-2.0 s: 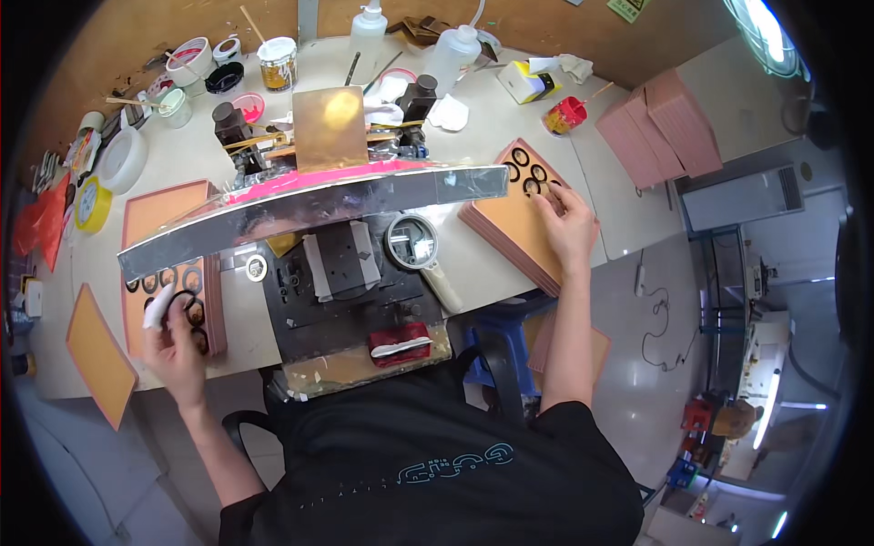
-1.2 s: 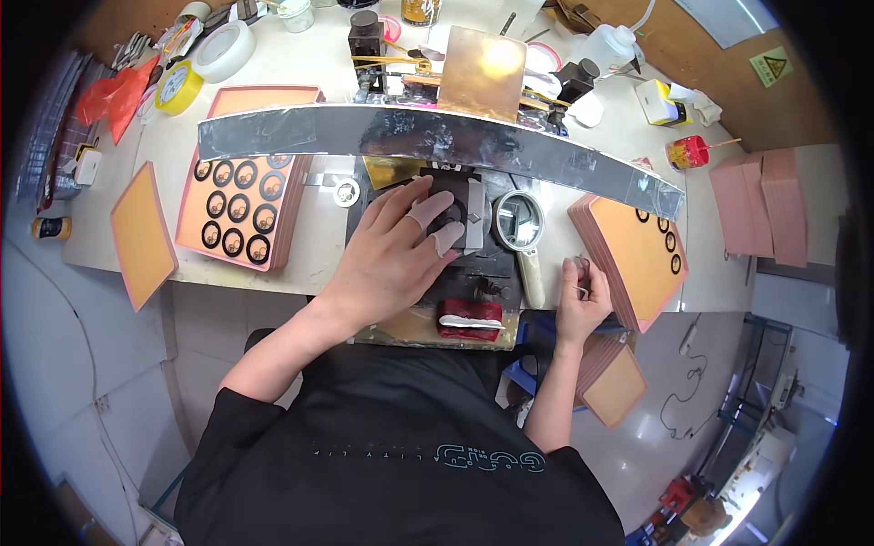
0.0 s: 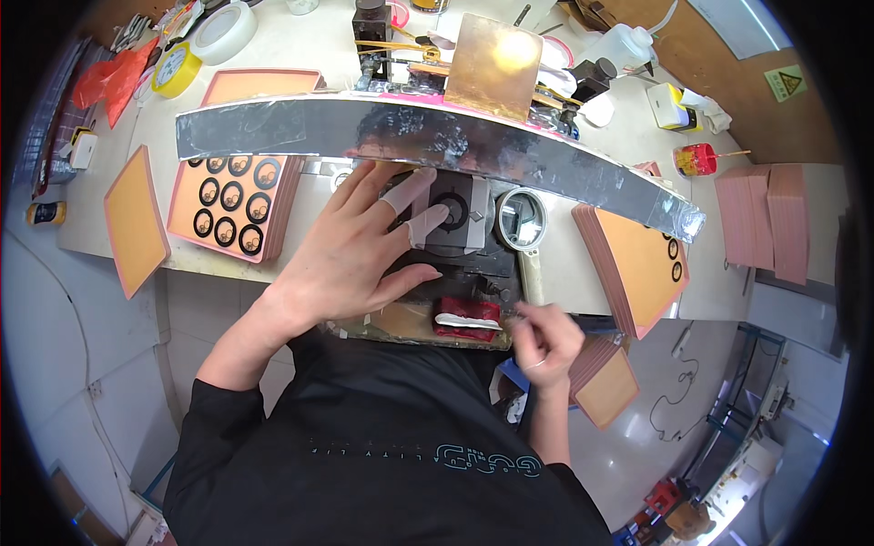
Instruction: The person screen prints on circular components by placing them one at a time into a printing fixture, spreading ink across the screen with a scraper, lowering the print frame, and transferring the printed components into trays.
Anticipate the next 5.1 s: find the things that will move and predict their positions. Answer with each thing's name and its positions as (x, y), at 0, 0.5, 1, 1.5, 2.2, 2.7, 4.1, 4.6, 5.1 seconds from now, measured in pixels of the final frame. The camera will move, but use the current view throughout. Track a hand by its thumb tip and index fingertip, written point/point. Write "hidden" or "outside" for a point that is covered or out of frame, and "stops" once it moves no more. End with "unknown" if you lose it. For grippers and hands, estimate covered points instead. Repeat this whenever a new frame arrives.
screen printing frame: (444, 139) (444, 139) (444, 139) (444, 139) (420, 219) (421, 215) (453, 132) stops
copper-colored scraper: (493, 66) (493, 66) (493, 66) (493, 66) (469, 155) (446, 252) (489, 62) stops
red wiping pad with white grip: (467, 319) (479, 223) (438, 325) stops
thin bent metal tool: (526, 325) (507, 341) (484, 359) (558, 319) (553, 199) (511, 316) (526, 219) (659, 254) (581, 269)
black ring component: (449, 212) (445, 216) (439, 221) (448, 216) hidden hidden (481, 199) (649, 231) (653, 242)
black ring component: hidden (249, 132) (249, 132) (249, 132) (249, 132) (249, 132) (187, 161) (242, 197) (446, 202)
left hand: (426, 271)/(436, 218) (411, 289)/(410, 227) (438, 297)/(452, 231) (439, 300)/(448, 229) (297, 321)/(342, 278) (309, 320)/(346, 283) (179, 175)/(181, 156) (240, 199)/(240, 173) (444, 235)/(457, 217)
right hand: (529, 314)/(530, 302) (520, 244)/(514, 230) (474, 332)/(469, 319) (548, 301)/(546, 286) (533, 155)/(516, 134) (512, 276)/(484, 257) (523, 225)/(530, 189) (652, 251)/(664, 244) (569, 259)/(584, 248)

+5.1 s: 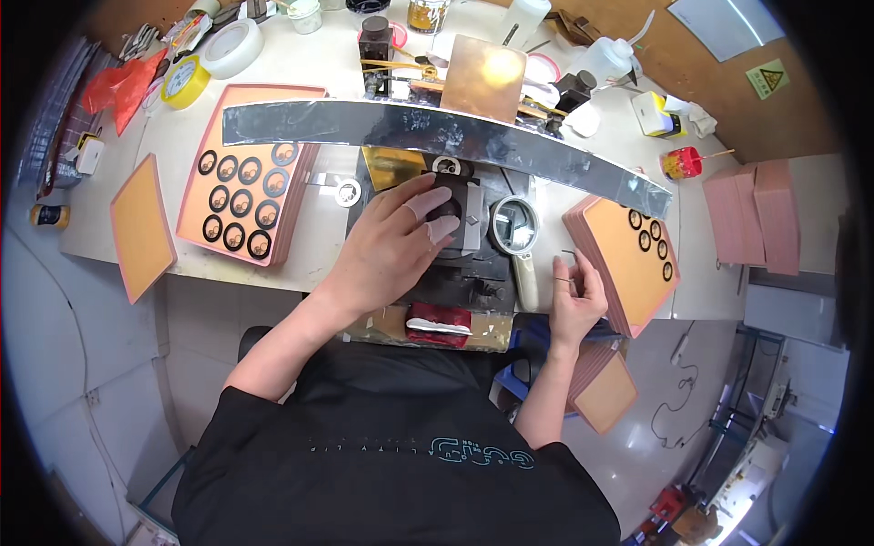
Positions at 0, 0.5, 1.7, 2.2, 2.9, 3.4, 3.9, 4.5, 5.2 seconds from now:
screen printing frame: (451, 135) (451, 135) (431, 122) (425, 221) (422, 218) (452, 134) stops
copper-colored scraper: (483, 79) (483, 79) (483, 79) (483, 79) (450, 243) (481, 79) stops
red wiping pad with white grip: (438, 324) (438, 324) (437, 285) (445, 326) stops
thin bent metal tool: (574, 273) (574, 277) hidden (565, 188) (514, 285) (505, 251) (497, 223) (662, 281) (664, 275)
black ring component: (444, 209) (446, 213) (449, 214) (449, 214) (449, 214) (449, 214) (449, 214) (654, 264) (651, 260)
black ring component: (284, 153) (284, 153) (284, 153) (284, 153) (284, 153) hidden hidden (224, 190) (267, 196)
left hand: (442, 239)/(455, 221) (442, 259)/(456, 227) (298, 360)/(275, 180) (318, 297)/(347, 262) (325, 307)/(347, 273) (272, 156)/(277, 136) (261, 152)/(263, 134) (219, 199)/(216, 176) (261, 200)/(257, 171)
right hand: (562, 264)/(576, 253) (564, 267)/(570, 263) (479, 296)/(467, 285) (542, 161)/(537, 131) (518, 253)/(492, 231) (569, 182)/(580, 157) (480, 236)/(472, 197) (646, 274)/(658, 264) (655, 275)/(666, 264)

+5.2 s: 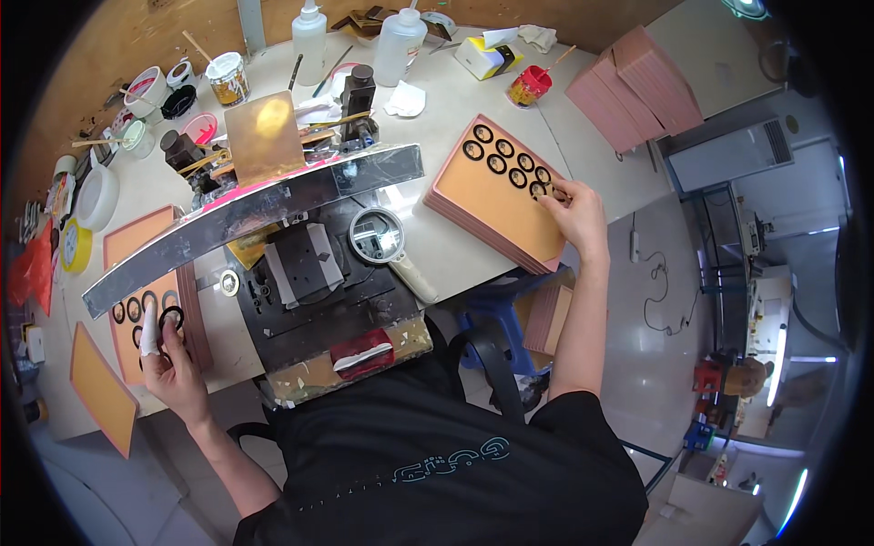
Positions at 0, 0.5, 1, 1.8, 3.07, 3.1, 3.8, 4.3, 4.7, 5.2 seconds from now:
screen printing frame: (254, 207) (254, 207) (254, 207) (254, 207) (286, 278) (286, 276) (283, 282) (280, 278) (244, 207) (244, 207)
copper-colored scraper: (265, 138) (265, 138) (265, 138) (265, 138) (288, 228) (286, 228) (257, 271) (289, 288) (254, 138) (254, 138)
thin bent metal tool: (560, 197) (467, 253) (471, 252) (412, 375) (352, 228) (351, 227) (368, 277) (382, 315) (370, 68) (362, 234)
black ring component: (171, 319) (299, 259) stops
left hand: (168, 325)/(154, 303) (310, 274)/(311, 256) (323, 297)/(316, 275) (308, 315)/(285, 267) (243, 379)/(253, 346) (243, 380)/(253, 348) (239, 397)/(243, 356) (241, 399)/(235, 359) (117, 308)/(93, 275) (124, 319)/(118, 303)
right hand: (550, 202)/(557, 185) (453, 251)/(460, 237) (457, 244)/(461, 243) (401, 350)/(385, 343) (338, 205)/(304, 202) (339, 209)/(305, 206) (322, 243)/(284, 246) (383, 273)/(347, 268) (353, 92)/(352, 77) (360, 258)/(344, 218)

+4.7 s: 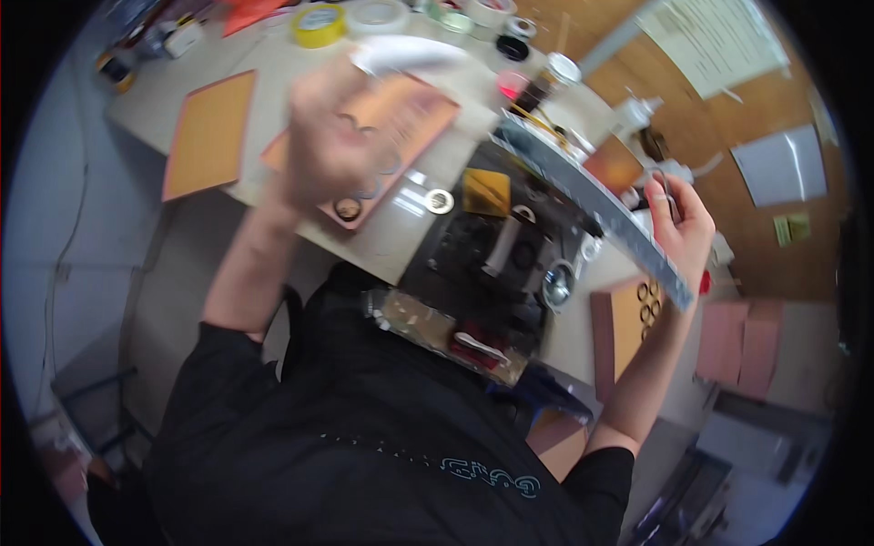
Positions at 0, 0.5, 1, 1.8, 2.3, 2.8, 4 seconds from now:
thin bent metal tool: (668, 195) (564, 274) hidden hidden (583, 347) (579, 345) (508, 376)
black ring component: (522, 251) (522, 251) (535, 247) (621, 338) (647, 370) stops
black ring component: (318, 106) (314, 106) (277, 77) (417, 170) (514, 251) (514, 251) (530, 250)
left hand: (400, 113)/(422, 70) (306, 117)/(314, 101) (278, 85)/(286, 72) (322, 141)/(323, 130) (505, 271)/(521, 260) (498, 288)/(519, 264) (463, 271)/(533, 113)
right hand: (649, 196)/(652, 186) (547, 285)/(565, 253) (551, 278)/(561, 250) (643, 384)/(655, 382) (575, 332)/(582, 331) (575, 334)/(579, 333) (508, 350)/(505, 337)

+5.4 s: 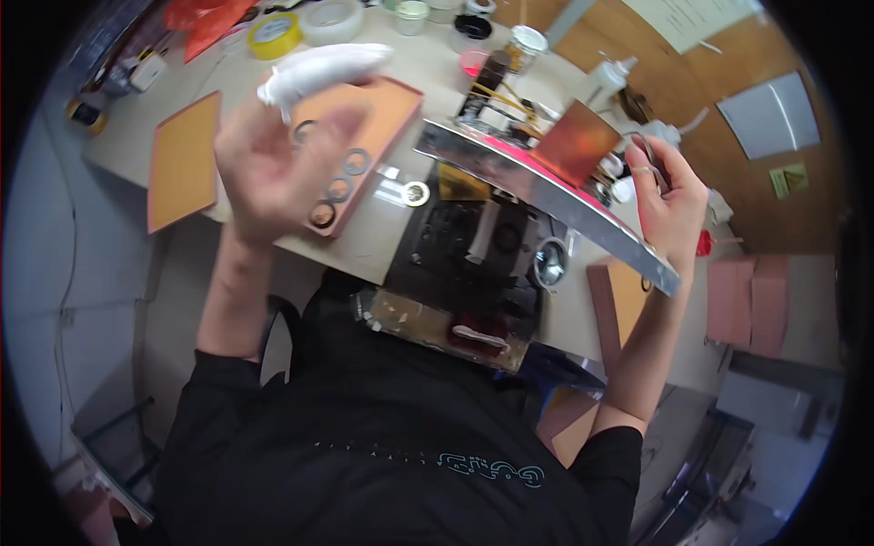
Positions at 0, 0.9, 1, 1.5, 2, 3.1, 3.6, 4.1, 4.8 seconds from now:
screen printing frame: (553, 191) (553, 191) (553, 191) (553, 191) (553, 191) (553, 191) (553, 191) (517, 231) (492, 233)
copper-colored scraper: (575, 143) (575, 143) (575, 143) (575, 143) (575, 143) (575, 143) (575, 143) (575, 143) (519, 257)
red wiping pad with white grip: (479, 334) (479, 334) (479, 334) (479, 334) (479, 334) (477, 334) (506, 214) (471, 335) (471, 335)
thin bent metal tool: (653, 164) (583, 256) (575, 265) (636, 290) (582, 323) (506, 367) hidden hidden (552, 312)
black ring component: (507, 238) (520, 236) (554, 233) (627, 267) stops
black ring component: hidden (294, 103) (270, 116) (390, 174) (505, 234) (506, 235) hidden hidden hidden
left hand: (341, 130)/(364, 83) (285, 113)/(291, 94) (262, 127)/(265, 106) (373, 181)/(380, 164) (490, 263)/(509, 246) (476, 288)/(501, 249) (427, 299)/(438, 251) (351, 240)/(378, 165) (380, 277)/(406, 261)
right hand: (629, 167)/(632, 151) (531, 266)/(538, 232) (553, 267)/(565, 237) (624, 283)/(635, 274) (569, 316)/(582, 304) (499, 349)/(498, 338) (531, 243)/(526, 233) (598, 296)/(607, 285) (554, 280)/(542, 262)

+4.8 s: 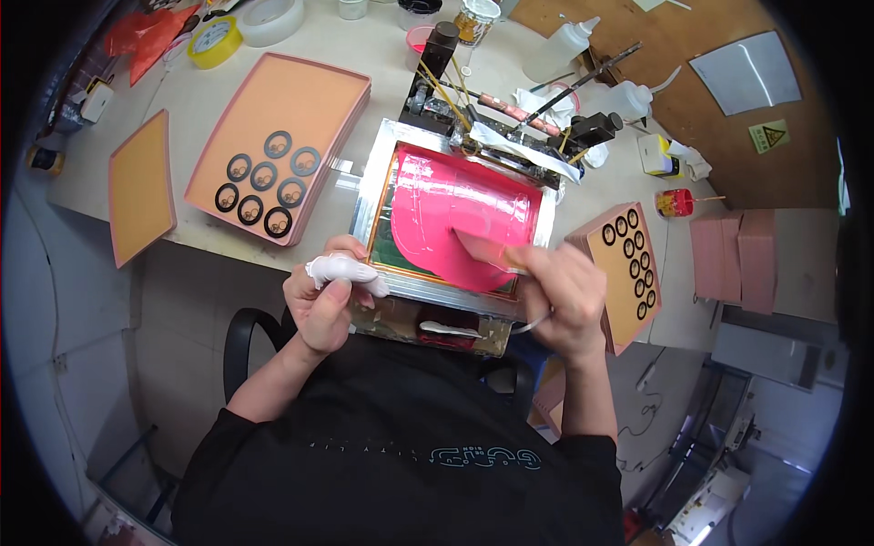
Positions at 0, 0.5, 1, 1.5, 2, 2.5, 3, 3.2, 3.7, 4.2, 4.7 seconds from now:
screen printing frame: (457, 222) (522, 154) (522, 154) (522, 154) (522, 154) (522, 154) (522, 154) (522, 154) (522, 154) (522, 154) (462, 226)
copper-colored scraper: (486, 250) (537, 107) stops
red wiping pad with white grip: (449, 328) (449, 328) (449, 328) (449, 328) (449, 328) (449, 328) (449, 328) (449, 328) (453, 334) (454, 277) (471, 333)
thin bent metal tool: (530, 300) (633, 140) (528, 236) (544, 243) (557, 275) (565, 299) (561, 299) (561, 299) (478, 368) (538, 310) (604, 236)
black ring component: hidden (475, 227) (475, 227) (511, 214) (614, 255) (615, 257) (615, 257) (615, 257) (615, 257) (615, 257) hidden
black ring component: (277, 145) (279, 145) (280, 145) (299, 154) (321, 166) (473, 223) (471, 224) (474, 224) (478, 227) (478, 227) hidden
left hand: (344, 287)/(368, 266) (274, 145)/(289, 100) (271, 159)/(272, 146) (237, 147)/(248, 123) (312, 172)/(321, 149) (460, 252)/(479, 234) (459, 269)/(475, 236) (465, 279)/(477, 238) (440, 290)/(457, 226) (415, 342)/(407, 230) (334, 291)/(373, 247)
right hand: (528, 266)/(513, 250) (611, 136)/(618, 123) (508, 248)/(519, 210) (530, 242)/(539, 213) (615, 274)/(629, 265) (549, 287)/(564, 280) (550, 285)/(563, 280) (551, 287)/(563, 282) (480, 345)/(475, 334) (484, 288)/(477, 276) (588, 213)/(600, 194)

